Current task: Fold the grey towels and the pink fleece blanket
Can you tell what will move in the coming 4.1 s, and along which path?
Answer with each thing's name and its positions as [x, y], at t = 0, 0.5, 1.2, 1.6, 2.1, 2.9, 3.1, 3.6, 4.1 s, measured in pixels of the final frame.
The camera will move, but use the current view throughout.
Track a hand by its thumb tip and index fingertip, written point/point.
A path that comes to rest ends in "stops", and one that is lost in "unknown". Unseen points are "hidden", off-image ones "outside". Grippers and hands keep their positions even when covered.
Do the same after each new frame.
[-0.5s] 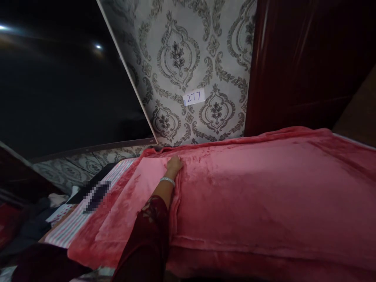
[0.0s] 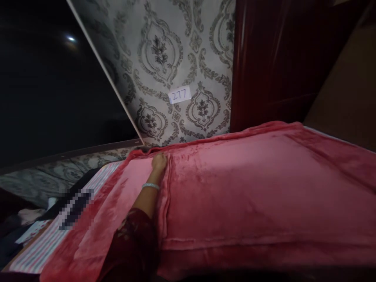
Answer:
pink fleece blanket: [220, 192] [203, 191] [204, 188] [201, 189] [203, 192] [205, 188] stops
left hand: [166, 155]/[166, 155] [174, 160]/[170, 154] [173, 161]/[171, 154] [172, 162]/[170, 154] [175, 161]/[171, 154] [205, 181]/[202, 168] [205, 181]/[201, 169] [205, 180]/[202, 168] [208, 184]/[206, 170]

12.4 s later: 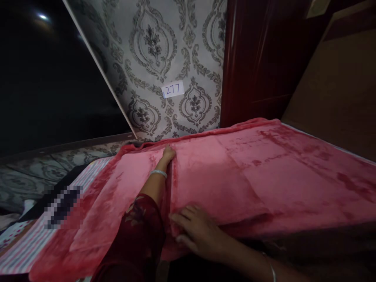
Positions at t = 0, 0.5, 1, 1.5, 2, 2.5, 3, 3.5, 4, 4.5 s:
pink fleece blanket: [179, 184] [175, 183] [173, 184] [172, 188] [171, 182] [172, 178] [171, 182] [172, 185] [168, 188] [169, 186]
right hand: [179, 230]/[171, 218] [250, 189]/[250, 174] [246, 189]/[244, 175] [193, 184]/[186, 169] [177, 213]/[168, 191] [187, 152]/[184, 148] [198, 148]/[200, 142] [211, 166]/[212, 155] [212, 170]/[212, 157] [214, 169]/[213, 158]

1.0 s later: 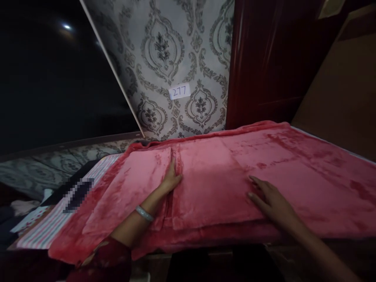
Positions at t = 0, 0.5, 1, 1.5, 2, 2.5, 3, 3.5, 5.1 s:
pink fleece blanket: [176, 182] [176, 185] [174, 180] [175, 176] [175, 181] [176, 183] [172, 186] [173, 183] [155, 187]
left hand: [183, 177]/[176, 157] [180, 198]/[175, 174] [196, 153]/[190, 146] [191, 154]/[186, 147] [193, 154]/[186, 148] [192, 153]/[187, 147] [203, 188]/[201, 172] [200, 215]/[198, 192] [170, 156]/[168, 148]
right hand: [248, 191]/[247, 177] [195, 183]/[190, 168] [179, 209]/[171, 188] [191, 152]/[188, 148] [203, 149]/[205, 143] [215, 167]/[216, 156] [216, 170]/[216, 159] [218, 170]/[217, 159] [184, 150]/[174, 159]

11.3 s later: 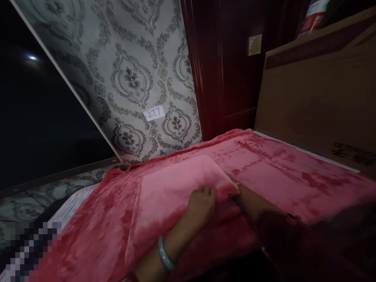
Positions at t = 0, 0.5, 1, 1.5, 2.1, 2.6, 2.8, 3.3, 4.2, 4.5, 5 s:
pink fleece blanket: [179, 194] [184, 196] [186, 198] [189, 198] [190, 200] [185, 200] [186, 201] [183, 201] [185, 196] stops
left hand: [207, 199]/[211, 193] [183, 221]/[191, 204] [149, 240]/[162, 219] [173, 191]/[171, 176] [185, 190]/[177, 179] [144, 220]/[139, 211] [140, 235]/[136, 223] [136, 235]/[140, 233] [172, 236]/[177, 213] [164, 239]/[179, 215] [163, 219]/[172, 204]

